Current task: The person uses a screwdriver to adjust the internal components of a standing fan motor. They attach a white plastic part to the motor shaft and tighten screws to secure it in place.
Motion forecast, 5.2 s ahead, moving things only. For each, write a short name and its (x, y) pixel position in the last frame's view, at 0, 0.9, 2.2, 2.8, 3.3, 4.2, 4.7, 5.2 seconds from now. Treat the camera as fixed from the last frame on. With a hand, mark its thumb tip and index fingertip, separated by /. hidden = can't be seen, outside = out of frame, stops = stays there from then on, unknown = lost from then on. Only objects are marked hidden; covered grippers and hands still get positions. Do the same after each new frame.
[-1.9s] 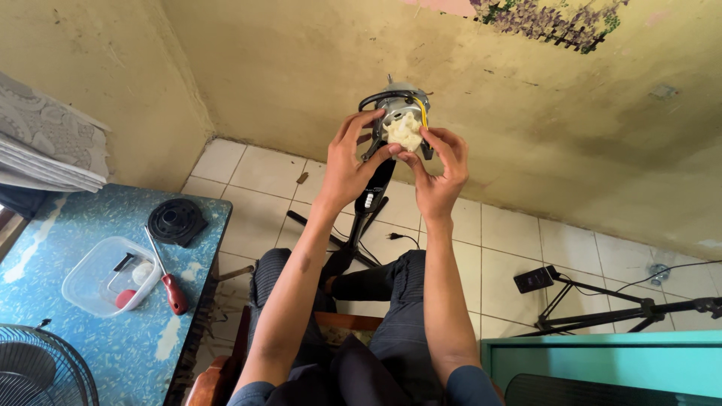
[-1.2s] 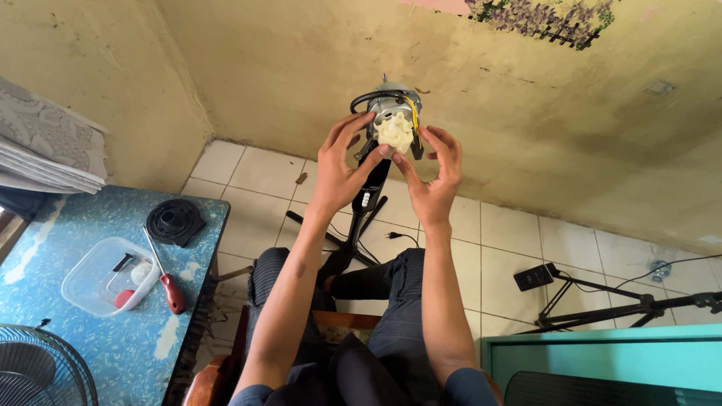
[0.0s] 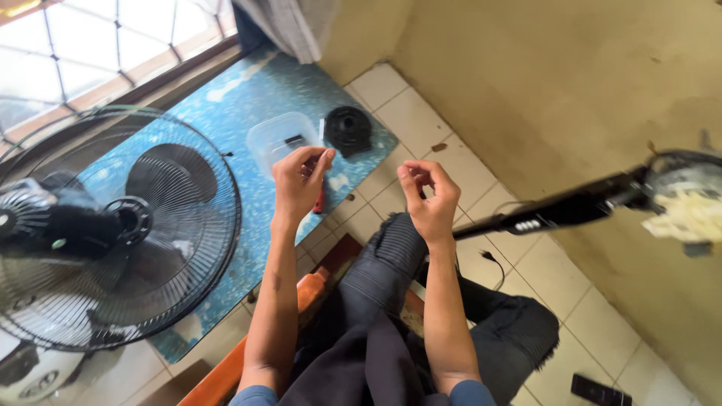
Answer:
red-handled screwdriver: (319, 194) (332, 178) (323, 150) (321, 158) (325, 157) stops
left hand: (331, 152)/(329, 153) (300, 176)/(300, 154) (295, 167)/(306, 158) (283, 165)/(288, 146) (296, 173)/(298, 177) (301, 170)/(303, 170) (295, 168)/(305, 167) (289, 159)/(297, 155)
right hand: (401, 170)/(407, 165) (325, 181)/(331, 184) (319, 157)/(320, 149) (318, 163)/(320, 157) (321, 162)/(323, 156) (322, 163)/(325, 157) (322, 163)/(325, 159) (323, 165)/(327, 165)

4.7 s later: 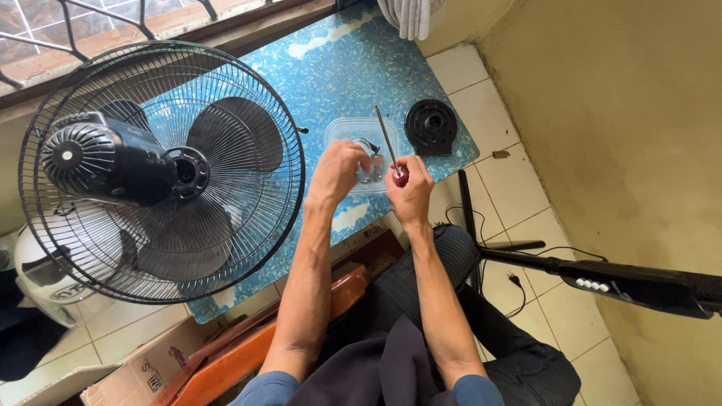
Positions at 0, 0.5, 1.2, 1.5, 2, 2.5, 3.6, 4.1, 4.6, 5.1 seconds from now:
red-handled screwdriver: (396, 167) (397, 171) (400, 171) (399, 170) (399, 169) (401, 168) (400, 165) (398, 162) (396, 160) (422, 158)
left hand: (358, 164)/(369, 165) (355, 155)/(364, 152) (362, 163)/(366, 167) (363, 166)/(365, 172) (366, 166)/(366, 173) (363, 163)/(363, 169) (359, 162)/(359, 169) (363, 168)/(364, 171) (367, 167)/(368, 171) (390, 156)/(392, 148)
right hand: (391, 169)/(396, 166) (391, 170)/(396, 173) (390, 169)/(398, 174) (389, 169)/(397, 173) (389, 168)/(398, 172) (390, 167)/(399, 171) (390, 166)/(399, 170) (388, 165)/(396, 167) (387, 163)/(394, 166) (406, 161)/(418, 161)

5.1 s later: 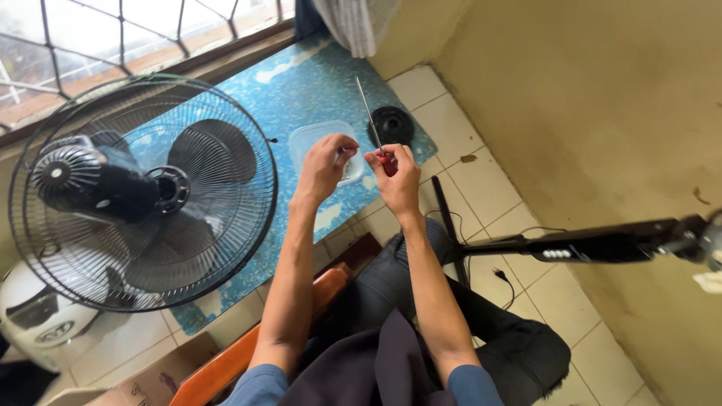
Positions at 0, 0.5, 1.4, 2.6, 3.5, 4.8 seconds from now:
red-handled screwdriver: (380, 150) (542, 238) (656, 394) outside outside outside
small metal screw: (351, 151) (531, 201) (707, 290) outside outside outside
left hand: (352, 151)/(353, 144) (524, 201)/(535, 193) (696, 284)/(705, 283) outside outside outside
right hand: (366, 154)/(378, 153) (531, 237)/(533, 225) (647, 391)/(655, 384) outside outside outside

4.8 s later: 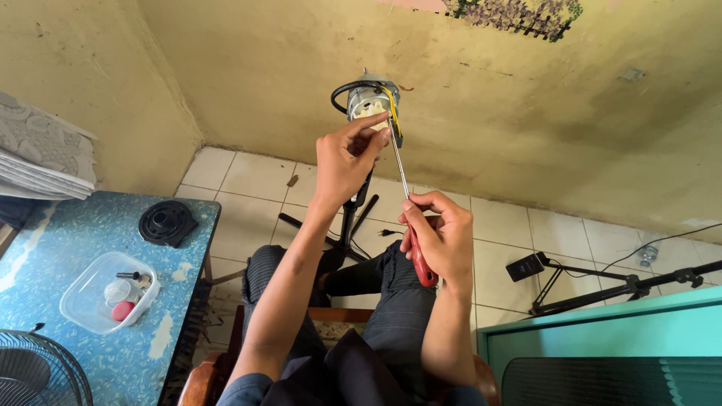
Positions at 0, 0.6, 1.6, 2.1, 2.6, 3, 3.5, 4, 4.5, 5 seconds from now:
red-handled screwdriver: (410, 209) (406, 199) (396, 191) (395, 188) (395, 187) (401, 184) (396, 184) (400, 187) stops
white plastic gearbox part: (371, 113) (371, 113) (371, 113) (365, 120) (368, 118) (372, 118) (375, 119) (373, 122) (376, 129) (377, 128)
left hand: (386, 132)/(385, 115) (358, 111)/(382, 107) (366, 110)/(376, 111) (369, 142)/(362, 92) (379, 141)/(366, 94) (388, 140)/(371, 95) (385, 142)/(371, 95) (382, 141)/(371, 95) (384, 143)/(387, 107) (386, 140)/(387, 106)
right hand: (406, 207)/(405, 203) (406, 187)/(402, 194) (396, 180)/(392, 188) (395, 177)/(390, 183) (394, 175)/(389, 181) (404, 172)/(394, 177) (401, 163)/(388, 175) (403, 160)/(387, 166) (405, 160)/(390, 167) (411, 181)/(393, 170)

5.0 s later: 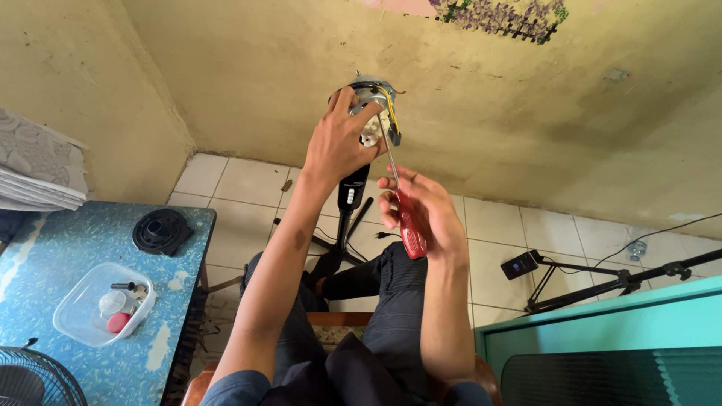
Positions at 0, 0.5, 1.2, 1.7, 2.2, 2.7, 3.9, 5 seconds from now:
red-handled screwdriver: (398, 187) (400, 186) (400, 186) (401, 185) (405, 182) (413, 176) (422, 173) (438, 172)
left hand: (383, 140)/(382, 106) (384, 137)/(384, 97) (384, 135)/(371, 94) (383, 133)/(371, 94) (383, 134)/(371, 94) (389, 135)/(372, 79) (394, 140)/(386, 106) (395, 132)/(377, 99)
right hand: (408, 180)/(390, 169) (395, 208)/(399, 165) (402, 210)/(398, 167) (402, 210)/(401, 168) (409, 203)/(401, 163) (429, 174)/(403, 165) (419, 198)/(436, 184) (443, 188)/(463, 183)

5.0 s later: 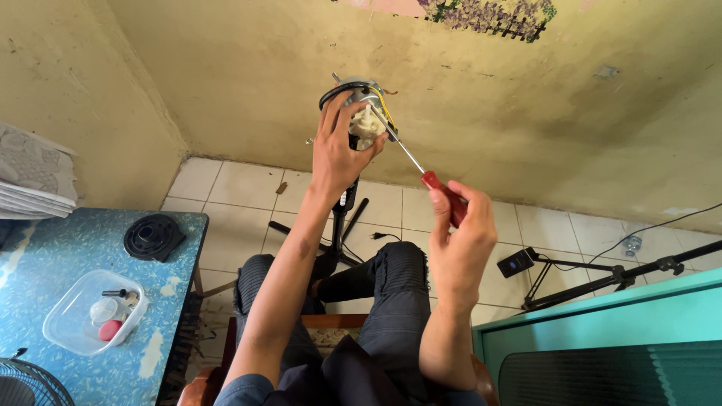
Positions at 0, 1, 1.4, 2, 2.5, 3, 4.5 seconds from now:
right hand: (431, 191)/(451, 186) (429, 195)/(450, 186) (425, 194)/(449, 185) (414, 201)/(447, 188) (420, 198)/(438, 181) (421, 198)/(452, 192) (414, 204)/(443, 188)

